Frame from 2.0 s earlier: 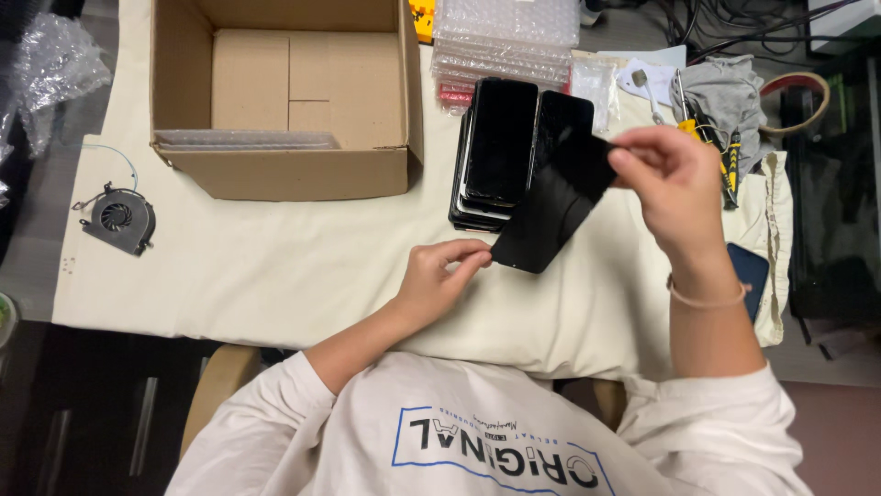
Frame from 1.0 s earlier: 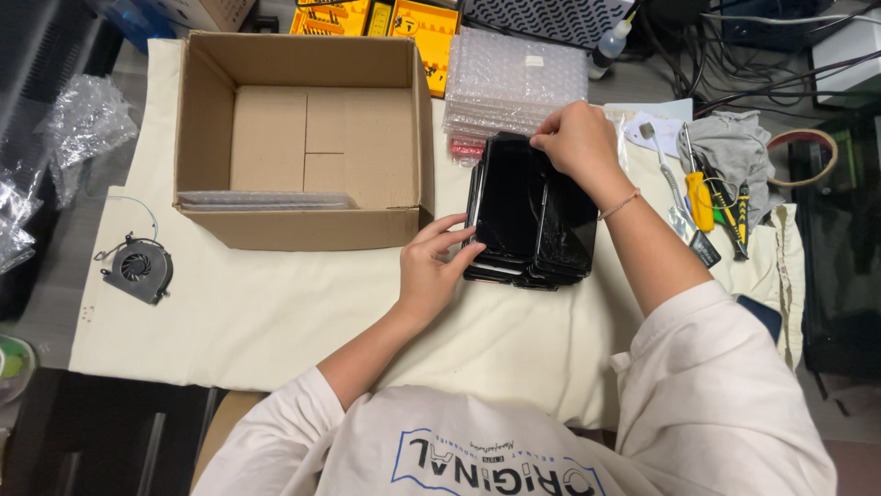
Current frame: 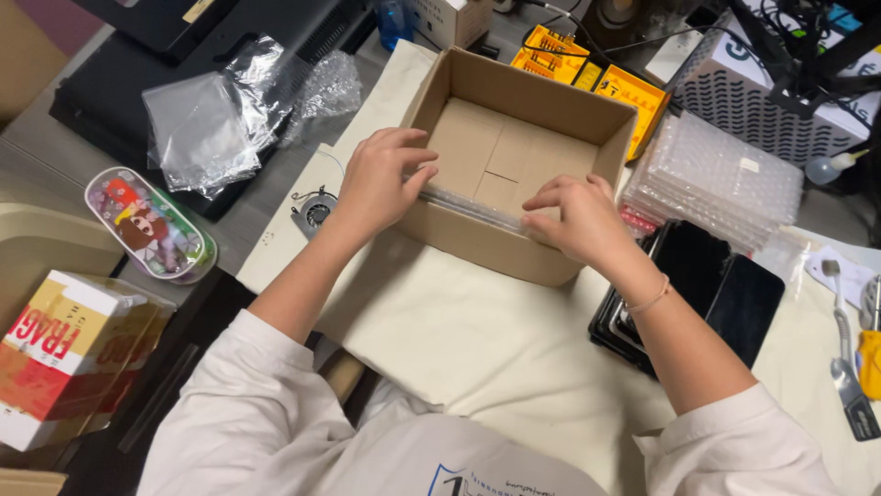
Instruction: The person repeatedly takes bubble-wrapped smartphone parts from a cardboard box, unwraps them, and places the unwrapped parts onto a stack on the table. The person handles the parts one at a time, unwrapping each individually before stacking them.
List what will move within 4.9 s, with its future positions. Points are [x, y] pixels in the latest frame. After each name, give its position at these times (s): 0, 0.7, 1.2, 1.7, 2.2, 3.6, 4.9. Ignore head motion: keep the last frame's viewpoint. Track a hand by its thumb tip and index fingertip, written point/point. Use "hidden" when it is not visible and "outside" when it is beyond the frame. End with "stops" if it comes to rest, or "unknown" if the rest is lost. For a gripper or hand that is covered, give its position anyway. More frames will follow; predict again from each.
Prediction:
cracked black phone screen: hidden [477, 154] [588, 331] [607, 370] [619, 390] [595, 363] [609, 401]
plain bubble wrap pouch: [472, 208] [486, 150] [604, 323] [631, 369] [644, 391] [571, 332] [579, 400]
left hand: [430, 171]/[436, 158] [432, 131]/[423, 129] [526, 302]/[555, 287] [556, 311]/[569, 339] [575, 331]/[582, 362] [571, 416]/[580, 386] [579, 478]/[592, 332]
right hand: [527, 220]/[526, 208] [554, 155]/[553, 152] [734, 312]/[720, 314] [711, 420]/[729, 414] [668, 418]/[674, 411] [666, 401]/[657, 393] [665, 418]/[655, 414]

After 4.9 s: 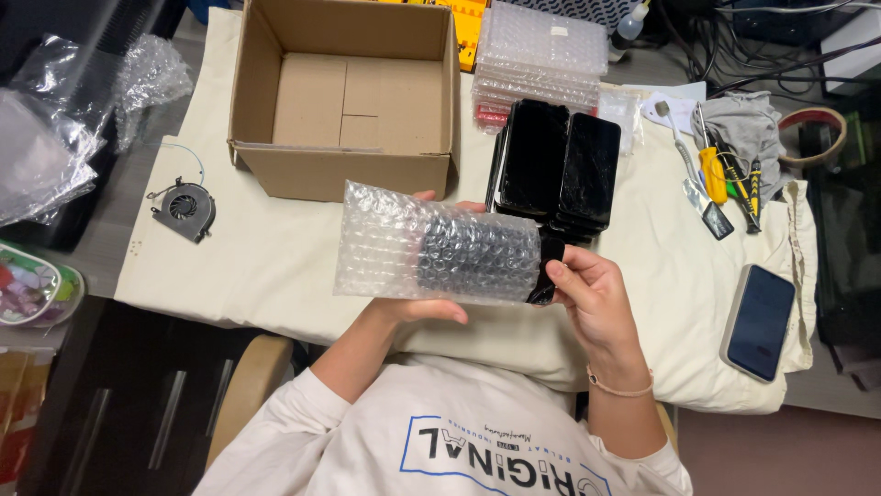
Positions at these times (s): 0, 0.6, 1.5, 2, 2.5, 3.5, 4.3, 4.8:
cracked black phone screen: [490, 259] [503, 261] [518, 258] [543, 260] [551, 258] [515, 288] stops
plain bubble wrap pouch: [438, 248] [422, 247] [407, 245] [410, 243] [387, 237] [392, 239] [533, 222] [576, 63]
left hand: [466, 320]/[433, 186] [455, 314]/[410, 191] [448, 306]/[398, 189] [447, 305]/[401, 183] [420, 287]/[404, 231] [422, 292]/[419, 242] [445, 214]/[437, 196] [479, 37]/[465, 8]
right hand: [554, 265]/[546, 266] [567, 268]/[560, 266] [583, 266]/[576, 264] [601, 270]/[593, 266] [602, 274]/[599, 270] [561, 307]/[555, 302] [599, 227]/[611, 221] [644, 80]/[664, 70]

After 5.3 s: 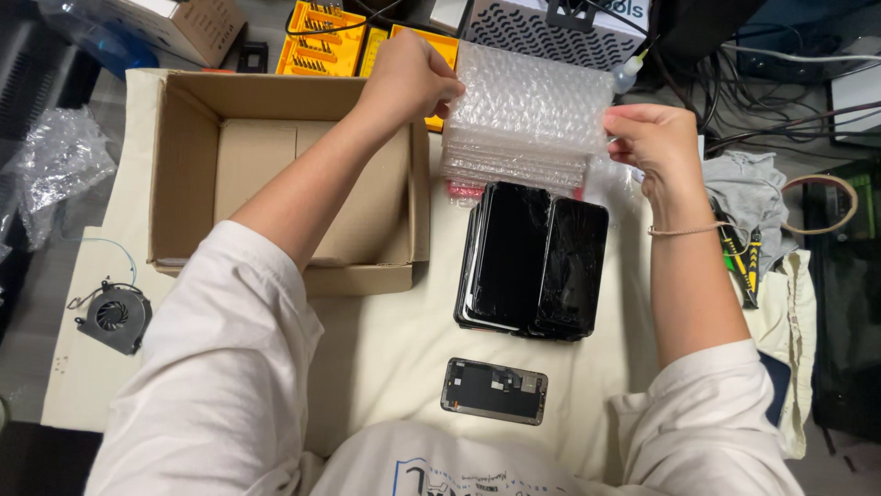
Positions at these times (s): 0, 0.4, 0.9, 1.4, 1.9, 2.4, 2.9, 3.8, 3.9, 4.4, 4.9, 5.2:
cracked black phone screen: [494, 390] [494, 390] [494, 390] [496, 394] [493, 398] [500, 375] [517, 396] [520, 266] [517, 262] [516, 255] [511, 255] [504, 258]
plain bubble wrap pouch: [530, 99] [527, 113] stops
left hand: [460, 92]/[459, 96] [457, 107]/[447, 115] [459, 112]/[430, 94] [441, 421]/[456, 393] [452, 440]/[454, 388] [447, 388]/[454, 380] [444, 399]/[451, 400] [494, 329]/[488, 309] [494, 321]/[489, 302] [492, 312]/[483, 293] [495, 320]/[483, 297] [373, 298]/[375, 289]
right hand: [601, 117]/[604, 114] [602, 132]/[603, 129] [655, 152]/[652, 148] [539, 434]/[542, 410] [538, 436]/[539, 417] [545, 385]/[545, 380] [580, 406]/[578, 411] [544, 211]/[540, 204] [540, 208]/[536, 202] [533, 202]/[533, 198] [535, 199]/[535, 199] [461, 219]/[451, 210]

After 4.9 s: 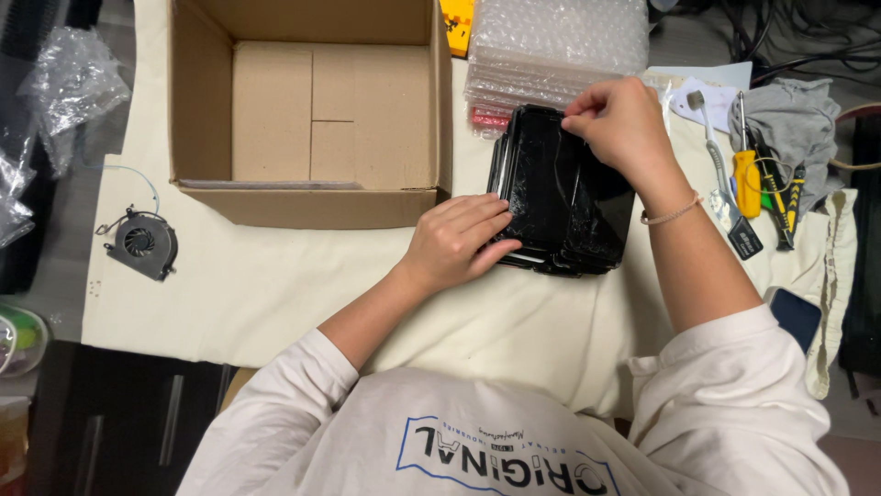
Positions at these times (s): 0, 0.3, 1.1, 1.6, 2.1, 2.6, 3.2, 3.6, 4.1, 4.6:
gold-framed phone screen: hidden hidden [292, 162] [289, 120] [471, 268] [479, 299] [472, 304] [476, 310] [475, 317] [493, 325]
bubble wrap pouch with handwritten label: [268, 183] [268, 183] [300, 157] [289, 122] [486, 271] [500, 304] [489, 306] [492, 312] [490, 317] [507, 323]
left hand: [521, 242]/[509, 218] [397, 209]/[400, 200] [256, 145]/[257, 128] [204, 106]/[212, 106] [372, 211]/[418, 205] [392, 258]/[436, 235] [384, 260]/[424, 240] [393, 258]/[433, 240] [392, 265]/[429, 246] [400, 273]/[429, 256]
right hand: [565, 122]/[566, 122] [489, 131]/[478, 122] [363, 147]/[363, 137] [380, 133]/[381, 135] [582, 257]/[596, 244] [588, 305]/[608, 298] [597, 314]/[596, 299] [579, 325]/[597, 327] [546, 335]/[557, 317] [557, 329]/[560, 320]

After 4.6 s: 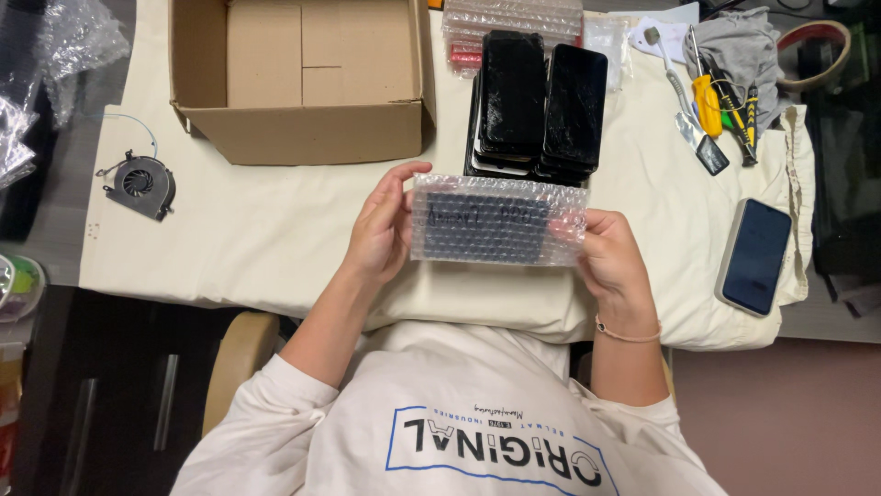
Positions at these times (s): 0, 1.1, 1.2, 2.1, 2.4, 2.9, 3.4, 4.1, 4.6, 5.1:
gold-framed phone screen: [486, 229] [484, 243] [480, 242] [501, 237] [509, 236] [527, 231] [548, 222] [523, 218] [514, 246] [513, 246]
bubble wrap pouch with handwritten label: [498, 220] [475, 237] [477, 237] [446, 226] [432, 220] [423, 214] [395, 208] [370, 205] [376, 209] [485, 260]
left hand: [395, 182]/[421, 168] [475, 310]/[432, 159] [485, 308]/[443, 165] [454, 282]/[423, 174] [451, 272]/[416, 168] [439, 267]/[406, 165] [411, 262]/[371, 163] [380, 256]/[333, 150] [382, 261]/[342, 154] [488, 308]/[469, 209]
right hand: [546, 226]/[549, 220] [551, 235]/[550, 238] [551, 233]/[547, 236] [569, 230]/[564, 230] [569, 245]/[568, 233] [584, 235]/[584, 209] [604, 227]/[607, 203] [575, 228]/[582, 207] [562, 256]/[555, 252] [565, 265]/[565, 221]

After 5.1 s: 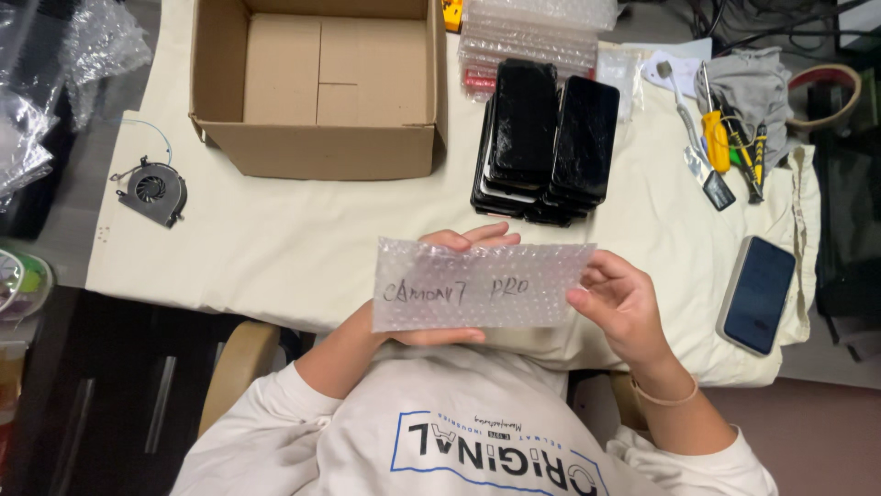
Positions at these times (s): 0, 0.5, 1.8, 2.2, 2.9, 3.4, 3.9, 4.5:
gold-framed phone screen: [514, 270] [513, 271] [513, 271] [513, 271] [510, 268] [529, 254] [533, 230] [536, 217]
bubble wrap pouch with handwritten label: [485, 285] [582, 135] [543, 20] stops
left hand: [486, 341]/[472, 244] [451, 105]/[470, 84] outside [484, 14]/outside [464, 287]/[463, 243] [461, 275]/[469, 233] [460, 239]/[481, 216] [477, 197]/[482, 189]
right hand: [564, 297]/[567, 253] [659, 117]/[670, 119] outside [686, 33]/[715, 7] [544, 302]/[563, 264] [569, 297]/[596, 251] [599, 256]/[598, 241] [582, 238]/[594, 233]

